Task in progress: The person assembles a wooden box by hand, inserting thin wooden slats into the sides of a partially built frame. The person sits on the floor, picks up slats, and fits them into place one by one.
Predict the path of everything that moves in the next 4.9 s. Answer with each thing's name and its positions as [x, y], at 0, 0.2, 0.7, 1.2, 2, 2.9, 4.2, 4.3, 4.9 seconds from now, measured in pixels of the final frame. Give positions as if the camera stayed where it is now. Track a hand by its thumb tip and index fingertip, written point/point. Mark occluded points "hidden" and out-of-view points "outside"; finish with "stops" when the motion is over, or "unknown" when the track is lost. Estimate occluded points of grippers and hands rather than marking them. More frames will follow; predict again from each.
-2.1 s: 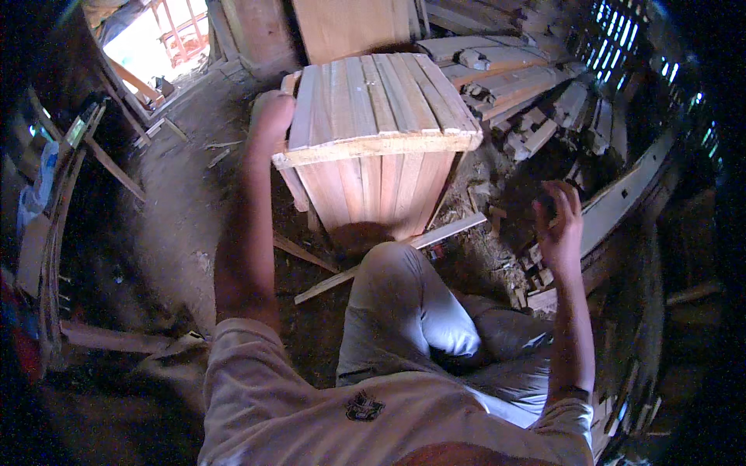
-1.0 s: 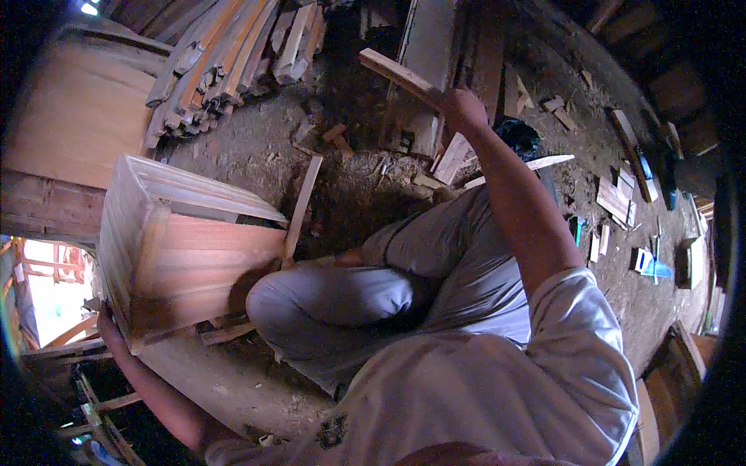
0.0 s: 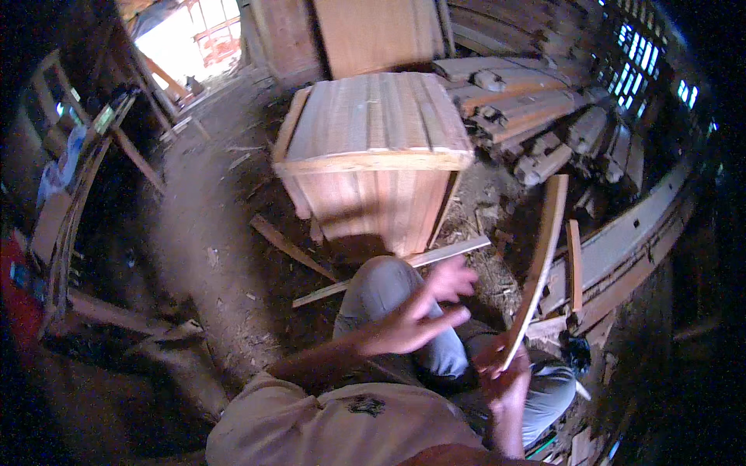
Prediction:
pale wooden slat: [541, 268] [475, 267] [265, 112] [304, 120] [307, 120] [300, 119] hidden hidden hidden
left hand: [464, 317]/[467, 265] [465, 334]/[468, 321] [268, 128]/[275, 114] [300, 124]/[306, 123] [303, 124]/[308, 119] [290, 128]/[300, 120] [450, 290]/[465, 269] [447, 283]/[459, 264] [440, 272]/[439, 270]
right hand: [513, 338]/[501, 345] [468, 351]/[453, 354] [561, 318]/[561, 313] [564, 327]/[566, 322] [561, 329]/[564, 322] [552, 336]/[559, 329] [567, 392]/[578, 388] [564, 400]/[572, 397] [575, 358]/[576, 353]

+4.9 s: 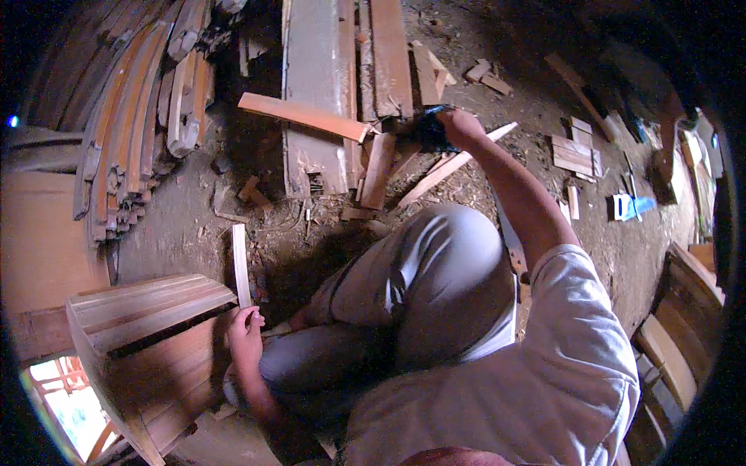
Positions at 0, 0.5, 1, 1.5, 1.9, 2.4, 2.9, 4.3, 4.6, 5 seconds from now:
black plastic bag: [434, 127] [441, 129] [441, 130] [439, 128] [439, 124] [436, 130] [338, 147] [252, 316] stops
green and black handled hammer: [546, 239] [546, 239] [546, 239] [546, 239] [546, 239] [546, 239] [546, 239] [546, 239] [562, 204] [546, 214]
left hand: [256, 314]/[255, 309] [257, 312]/[259, 311] [258, 311]/[260, 311] [258, 309]/[260, 310] [259, 307]/[262, 309] [263, 309]/[266, 312] [269, 302]/[269, 306] [269, 302]/[268, 303] [267, 305]/[267, 312] [267, 274]/[268, 274]
right hand: [447, 126]/[441, 122] [450, 132]/[445, 126] [452, 127]/[446, 121] [447, 126]/[448, 120] [452, 128]/[452, 119] [465, 112]/[462, 106] [387, 90]/[360, 67] [548, 227]/[554, 227] [562, 199]/[557, 206] [545, 209]/[546, 221]

